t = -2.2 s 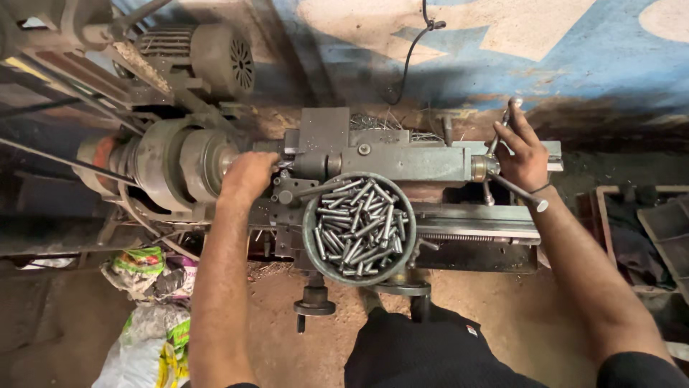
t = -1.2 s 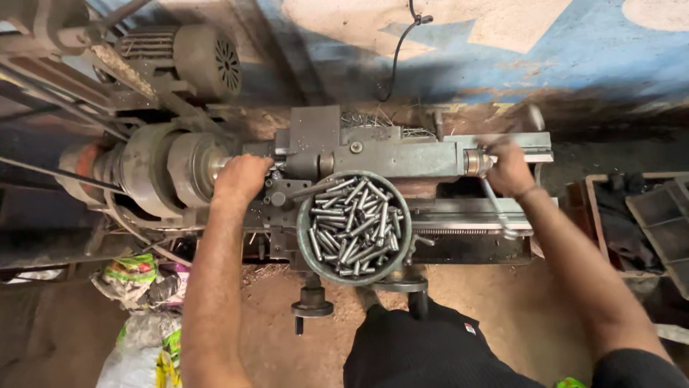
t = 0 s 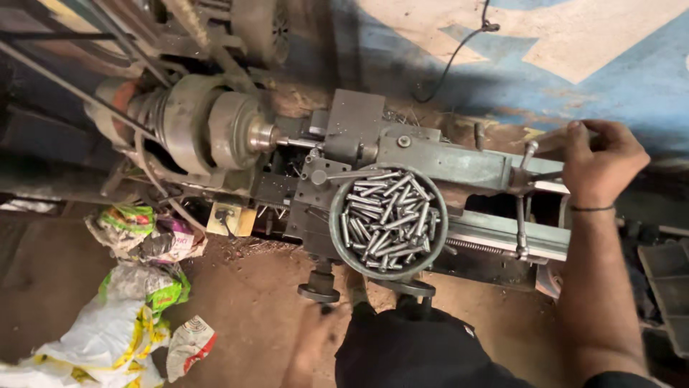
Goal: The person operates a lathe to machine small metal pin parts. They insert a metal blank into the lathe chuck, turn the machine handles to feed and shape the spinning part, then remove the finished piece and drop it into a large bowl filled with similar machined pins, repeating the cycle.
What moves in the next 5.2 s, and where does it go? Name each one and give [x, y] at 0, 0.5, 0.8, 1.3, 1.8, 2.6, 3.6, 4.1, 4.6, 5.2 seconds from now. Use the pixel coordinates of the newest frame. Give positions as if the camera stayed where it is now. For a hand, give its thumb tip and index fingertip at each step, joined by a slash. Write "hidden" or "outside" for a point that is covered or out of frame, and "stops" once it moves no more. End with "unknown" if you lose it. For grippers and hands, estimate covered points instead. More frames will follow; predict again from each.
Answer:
left hand: [338, 305]/[331, 302] [310, 298]/[313, 290] [330, 298]/[313, 287] [317, 287]/[326, 285] [274, 288]/[288, 284] [372, 197]/[375, 191] [295, 144]/[299, 140] [306, 137]/[295, 143] [297, 147]/[301, 132] [291, 274]/[298, 279]
right hand: [580, 134]/[584, 130] [580, 136]/[584, 133] [579, 135]/[584, 134] [586, 134]/[588, 126] [499, 211]/[507, 223] [535, 168]/[575, 134] [530, 169]/[546, 140] [529, 178]/[534, 145] [626, 225]/[580, 240] [566, 116]/[580, 113]

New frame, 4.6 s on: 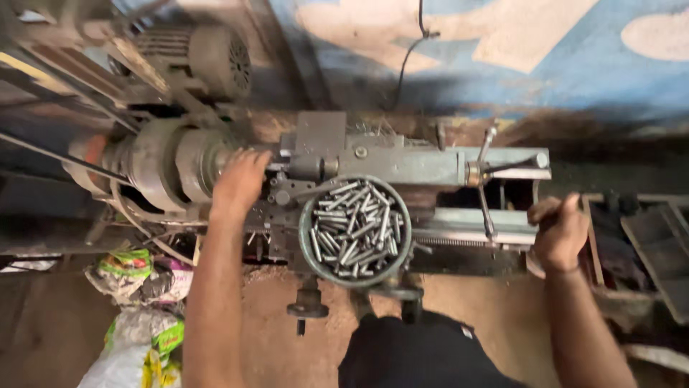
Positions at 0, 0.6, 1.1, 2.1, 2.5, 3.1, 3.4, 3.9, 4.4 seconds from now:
left hand: [263, 170]/[265, 156] [279, 293]/[288, 298] [328, 300]/[324, 298] [332, 309]/[283, 304] [297, 299]/[308, 297] [254, 298]/[256, 298] [328, 230]/[319, 223] [332, 214]/[331, 195] [237, 189]/[246, 185]
right hand: [579, 200]/[542, 220] [504, 105]/[516, 100] [505, 107]/[515, 109] [502, 110]/[513, 113] [499, 106]/[510, 104] [466, 185]/[468, 185] [534, 98]/[559, 82] [485, 161]/[482, 139] [479, 173]/[473, 151]

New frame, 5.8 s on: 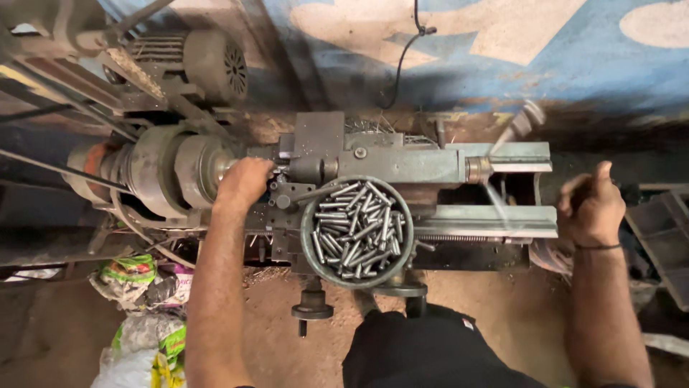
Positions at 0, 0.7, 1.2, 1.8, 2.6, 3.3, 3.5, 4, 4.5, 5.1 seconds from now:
steel pin: hidden hidden hidden hidden hidden hidden hidden [330, 241] [251, 182] [281, 168]
left hand: [264, 175]/[268, 173] [276, 283]/[283, 292] [332, 302]/[332, 298] [329, 313]/[302, 304] [292, 310]/[315, 309] [305, 267]/[301, 254] [320, 257]/[318, 240] [338, 248]/[324, 238] [250, 179]/[247, 173] [262, 172]/[269, 169]
right hand: [615, 162]/[568, 197] [504, 102]/[514, 105] [514, 105]/[520, 104] [515, 104]/[523, 107] [502, 109]/[529, 85] [471, 142]/[481, 123] [522, 111]/[569, 84] [496, 150]/[490, 139] [485, 147]/[476, 132] [475, 160]/[475, 142]

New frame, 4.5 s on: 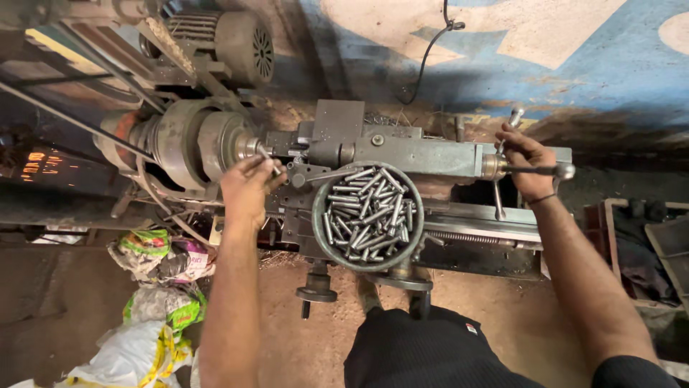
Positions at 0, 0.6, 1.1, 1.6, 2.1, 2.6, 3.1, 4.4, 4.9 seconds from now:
steel pin: [269, 161] [298, 153] [299, 151] [288, 151] stops
left hand: [268, 157]/[265, 151] [280, 155]/[287, 153] [281, 155]/[287, 154] [263, 204]/[255, 193] [310, 289]/[316, 297] [312, 307]/[315, 285] [330, 302]/[303, 284] [272, 281]/[275, 283] [335, 235]/[325, 209]
right hand: [505, 145]/[498, 129] [495, 158]/[496, 140] [608, 198]/[576, 231] [561, 172]/[596, 149] [546, 110]/[549, 109] [558, 116]/[559, 117] [570, 122]/[570, 130] [482, 171]/[492, 183] [523, 129]/[528, 103]

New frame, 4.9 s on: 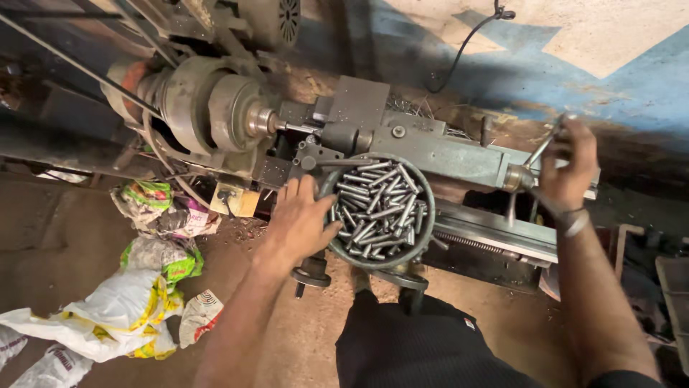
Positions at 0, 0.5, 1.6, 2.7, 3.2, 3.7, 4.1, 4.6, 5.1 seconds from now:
steel pin: hidden [291, 208] [314, 129] [313, 130] [300, 130] stops
left hand: [338, 226]/[332, 198] [297, 212]/[282, 211] [295, 129]/[300, 134] [299, 132]/[299, 136] [266, 219]/[262, 218] [321, 281]/[320, 288] [302, 276]/[314, 271] [323, 283]/[299, 262] [293, 264]/[315, 276]
right hand: [555, 142]/[568, 116] [534, 149]/[542, 137] [529, 154]/[540, 133] [655, 251]/[608, 255] [614, 127]/[670, 107] [596, 115]/[609, 115] [602, 119]/[614, 116] [601, 121]/[614, 120] [629, 118]/[612, 120]

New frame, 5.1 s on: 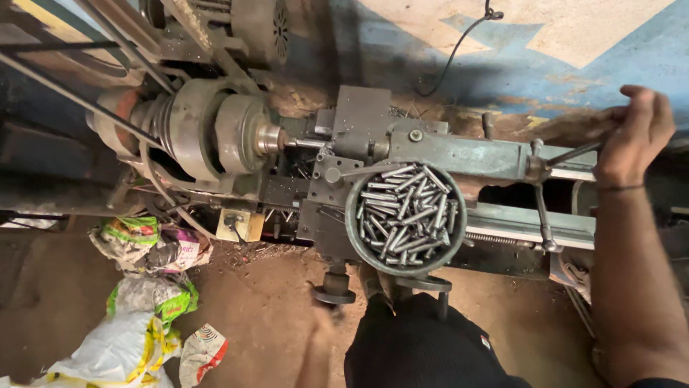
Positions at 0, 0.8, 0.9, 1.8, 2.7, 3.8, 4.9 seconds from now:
steel pin: hidden hidden hidden [303, 147] [316, 143] [309, 143] [309, 143]
left hand: [310, 284]/[333, 293] [322, 272]/[316, 269] [347, 252]/[342, 247] [320, 159]/[312, 141] [302, 146]/[302, 151] [338, 286]/[330, 291] [347, 302]/[312, 288]
right hand: [635, 99]/[615, 103] [572, 124]/[590, 113] [590, 121]/[614, 105] [549, 158]/[566, 137] [531, 185]/[528, 178] [600, 132]/[601, 131] [604, 135]/[601, 137]

